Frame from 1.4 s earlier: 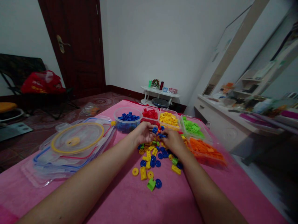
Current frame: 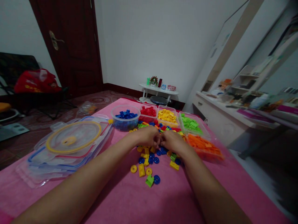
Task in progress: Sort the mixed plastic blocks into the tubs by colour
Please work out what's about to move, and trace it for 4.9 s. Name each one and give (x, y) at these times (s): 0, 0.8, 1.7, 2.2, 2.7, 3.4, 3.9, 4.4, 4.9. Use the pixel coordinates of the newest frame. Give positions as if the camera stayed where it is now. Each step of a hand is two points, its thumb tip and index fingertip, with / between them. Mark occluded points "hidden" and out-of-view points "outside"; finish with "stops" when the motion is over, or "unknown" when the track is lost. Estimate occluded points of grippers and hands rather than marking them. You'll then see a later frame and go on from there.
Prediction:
left hand: (156, 146)/(159, 147) (155, 148)/(157, 148) (160, 129)/(159, 129) (159, 122)/(159, 129) (153, 158)/(156, 152) (161, 123)/(163, 128) (140, 96)/(141, 99) (161, 129)/(160, 125) (155, 125)/(158, 127)
right hand: (163, 142)/(163, 142) (167, 149)/(165, 147) (163, 149)/(159, 147) (162, 136)/(159, 133) (159, 144)/(156, 142) (161, 124)/(161, 120) (172, 118)/(170, 117) (164, 129)/(164, 122) (162, 131)/(158, 129)

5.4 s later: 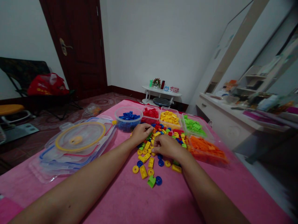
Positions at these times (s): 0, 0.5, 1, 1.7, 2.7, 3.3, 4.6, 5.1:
right hand: (154, 150)/(156, 148) (161, 138)/(158, 135) (153, 145)/(154, 144) (151, 150)/(148, 145) (155, 159)/(152, 149) (156, 156)/(153, 155) (178, 132)/(172, 129) (178, 136)/(174, 133)

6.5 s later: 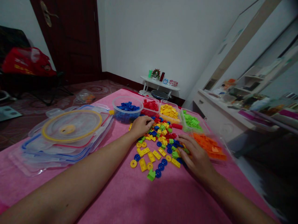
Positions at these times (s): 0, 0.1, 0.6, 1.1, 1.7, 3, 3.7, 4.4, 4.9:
clear tub of orange blocks: (209, 147) (209, 147) (212, 145) (211, 145) (211, 145) (204, 143) (207, 145) stops
small green block: hidden hidden hidden hidden hidden hidden hidden (167, 155) (171, 139)
right hand: (182, 149)/(177, 140) (180, 156)/(175, 147) (181, 152)/(180, 139) (179, 140)/(179, 134) (177, 147)/(178, 133) (194, 146)/(187, 146) (161, 141)/(153, 137) (172, 157)/(169, 153) (174, 140)/(173, 139)

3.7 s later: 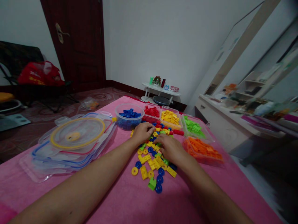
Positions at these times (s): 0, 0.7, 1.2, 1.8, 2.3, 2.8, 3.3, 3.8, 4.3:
small green block: hidden (169, 162) (172, 146) hidden hidden hidden hidden hidden hidden
small blue round block: hidden hidden hidden hidden hidden hidden (180, 120) (183, 126) (186, 120)
right hand: (163, 148)/(154, 144) (173, 164)/(171, 160) (175, 147)/(174, 146) (194, 115)/(197, 112) (166, 158)/(161, 148) (168, 145)/(165, 142) (180, 124)/(180, 120) (182, 123)/(185, 121) (185, 121)/(189, 120)

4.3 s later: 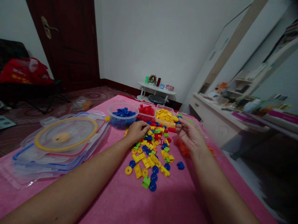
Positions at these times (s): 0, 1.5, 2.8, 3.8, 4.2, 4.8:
yellow ring block: (176, 120) (199, 121) hidden hidden (190, 135) (190, 135)
small blue round block: (179, 118) (206, 122) (196, 120) (165, 123) hidden hidden
right hand: (178, 119)/(182, 118) (203, 123)/(207, 123) (196, 119)/(199, 121) (164, 122)/(165, 122) (135, 108)/(133, 101) (160, 139)/(155, 134)

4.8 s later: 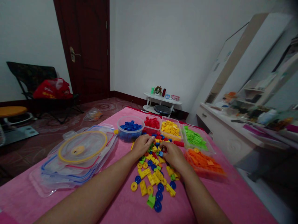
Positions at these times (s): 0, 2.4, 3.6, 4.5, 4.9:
left hand: (154, 138)/(154, 143) (154, 140)/(153, 138) (162, 148)/(163, 150) (161, 130)/(164, 132) (160, 111)/(160, 111)
right hand: (166, 154)/(160, 148) (163, 144)/(160, 142) (166, 145)/(164, 144) (170, 129)/(167, 128) (175, 130)/(172, 128)

